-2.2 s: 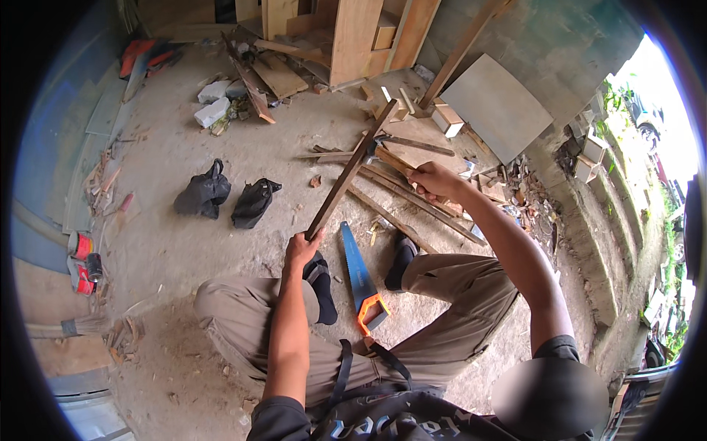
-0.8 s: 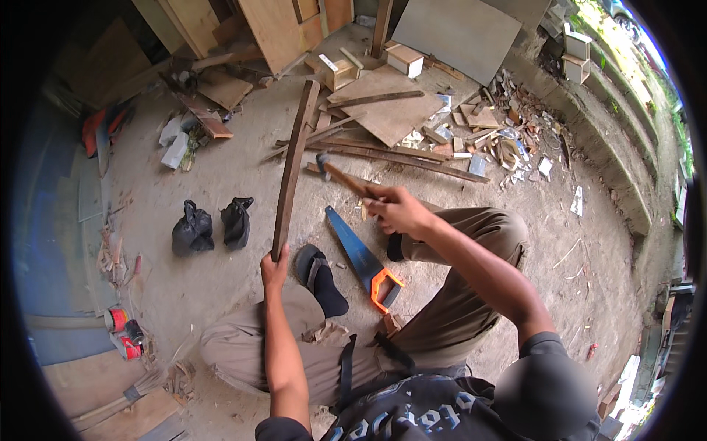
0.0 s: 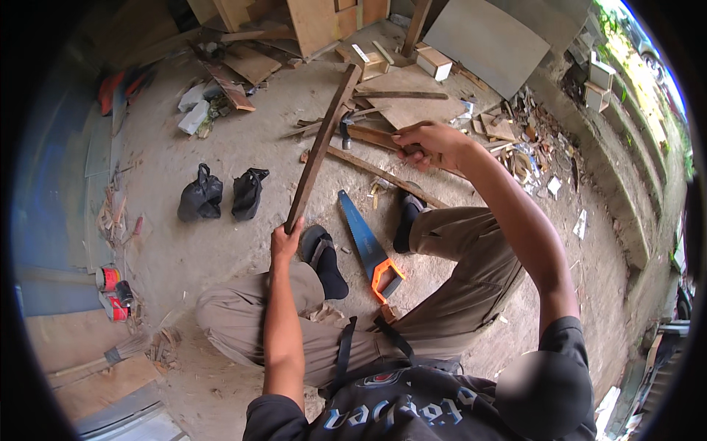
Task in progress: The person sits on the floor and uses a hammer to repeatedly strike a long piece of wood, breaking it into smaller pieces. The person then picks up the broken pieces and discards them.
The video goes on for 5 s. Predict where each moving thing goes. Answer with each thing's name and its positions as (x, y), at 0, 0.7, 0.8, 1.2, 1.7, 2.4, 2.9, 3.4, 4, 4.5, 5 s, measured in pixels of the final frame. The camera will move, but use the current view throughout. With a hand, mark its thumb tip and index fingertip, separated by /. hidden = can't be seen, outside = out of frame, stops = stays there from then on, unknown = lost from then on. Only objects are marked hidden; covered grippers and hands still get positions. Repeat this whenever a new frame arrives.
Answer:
claw hammer with wooden handle: (371, 136) (363, 143) (363, 142) (366, 143) (350, 157) (399, 156) (384, 152) (370, 208) (376, 203) (380, 206) (385, 202)
long dark brown wooden batten: (323, 143) (332, 148) (332, 148) (332, 150) (328, 141) (303, 135) (159, 94) (171, 232) (173, 221) (183, 219) (192, 233)
left hand: (303, 219)/(297, 231) (311, 219)/(306, 227) (311, 220)/(306, 227) (311, 220)/(306, 228) (308, 213)/(301, 224) (291, 206)/(286, 215) (164, 92)/(183, 101) (131, 267)/(149, 228) (145, 223)/(157, 216) (165, 224)/(156, 216) (164, 241)/(157, 238)
right hand: (397, 139)/(395, 141) (396, 151)/(390, 151) (397, 151)/(392, 150) (400, 152)/(395, 151) (362, 189)/(360, 180) (397, 179)/(401, 173) (384, 184)/(389, 174) (373, 229)/(383, 225) (376, 226)/(387, 219) (380, 226)/(390, 218) (384, 220)/(391, 217)

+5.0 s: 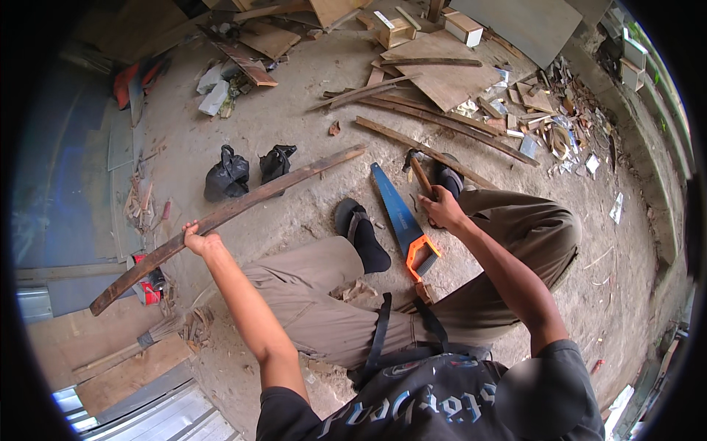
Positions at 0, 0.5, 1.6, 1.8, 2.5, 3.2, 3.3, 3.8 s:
claw hammer with wooden handle: (422, 178) (427, 150) (519, 172) (512, 186) (504, 195) stops
long dark brown wooden batten: (221, 215) (202, 205) (305, 163) (333, 168) (365, 172) (371, 151) stops
shorter wooden batten with splintered end: (437, 111) (437, 111) (437, 111) (437, 111) (423, 108) (450, 100) (450, 89) (248, 38)
left hand: (192, 226)/(185, 223) (166, 228)/(181, 203) (239, 181)/(255, 179) (255, 191)/(269, 187) (299, 167)/(304, 174) (382, 127)/(366, 111) (406, 111)/(393, 86) (258, 42)/(250, 43)
right hand: (420, 197)/(429, 193) (421, 169)/(426, 172) (516, 192)/(521, 189) (506, 207)/(514, 201) (477, 134)/(483, 133) (514, 139)/(523, 143) (524, 118)/(523, 113) unknown

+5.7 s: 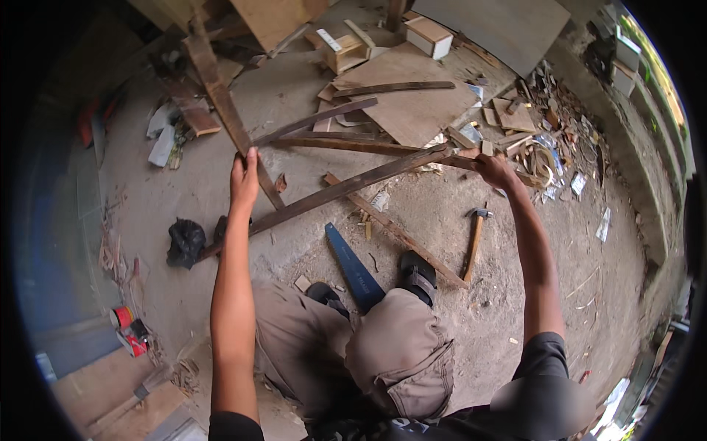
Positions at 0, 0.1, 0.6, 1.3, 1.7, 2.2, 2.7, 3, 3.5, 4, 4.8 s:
shorter wooden batten with splintered end: (230, 116) (221, 118) (186, 134) (181, 125) (184, 127) (197, 123) (200, 137) (194, 224) stops
long weathered light brown wooden batten: (403, 151) (396, 144) (417, 155) (428, 137) (428, 149) (409, 180) (384, 174) (376, 143) (296, 166) (277, 157) (312, 195)
left hand: (245, 154)/(251, 153) (247, 151)/(251, 154) (212, 149)/(218, 146) (214, 144)/(219, 141) (221, 145)/(226, 141) (231, 146)/(236, 142) (240, 144)/(216, 155) (253, 136)/(276, 138) (171, 210)/(225, 193) (153, 220)/(193, 177) (147, 253)/(175, 233)
right hand: (469, 165)/(473, 165) (473, 156)/(485, 162) (480, 177)/(496, 177) (490, 156)/(502, 137) (489, 173)/(490, 156) (472, 207)/(474, 206) (454, 235)/(467, 238) (445, 250)/(449, 260) (460, 258)/(479, 248) (486, 222)/(502, 203) (458, 234)/(469, 201)

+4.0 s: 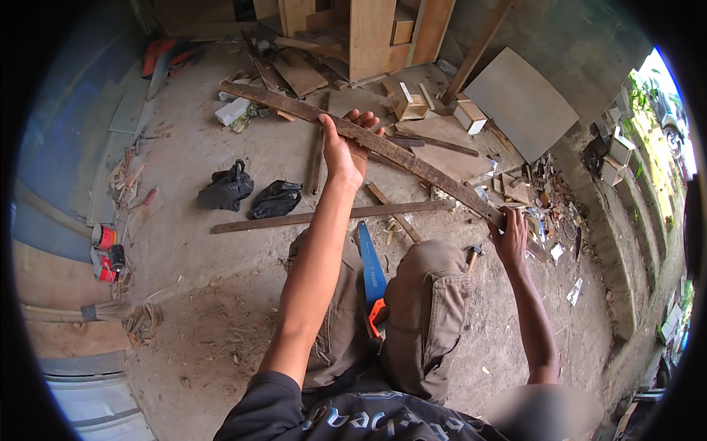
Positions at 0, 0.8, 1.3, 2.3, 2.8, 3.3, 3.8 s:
long weathered light brown wooden batten: (376, 143) (389, 180) (370, 186) (343, 156) (349, 156) (336, 176) (369, 156)
left hand: (316, 116)/(357, 112) (259, 143)/(296, 143) (235, 155)/(269, 148) (257, 147)/(280, 136) (250, 149)/(277, 135) (233, 152)/(262, 149) (215, 181)/(214, 183)
right hand: (491, 223)/(503, 209) (473, 226)/(483, 207) (453, 232)/(472, 233) (483, 210)/(497, 199) (478, 211)/(491, 200) (451, 222)/(469, 211) (420, 209)/(433, 205)

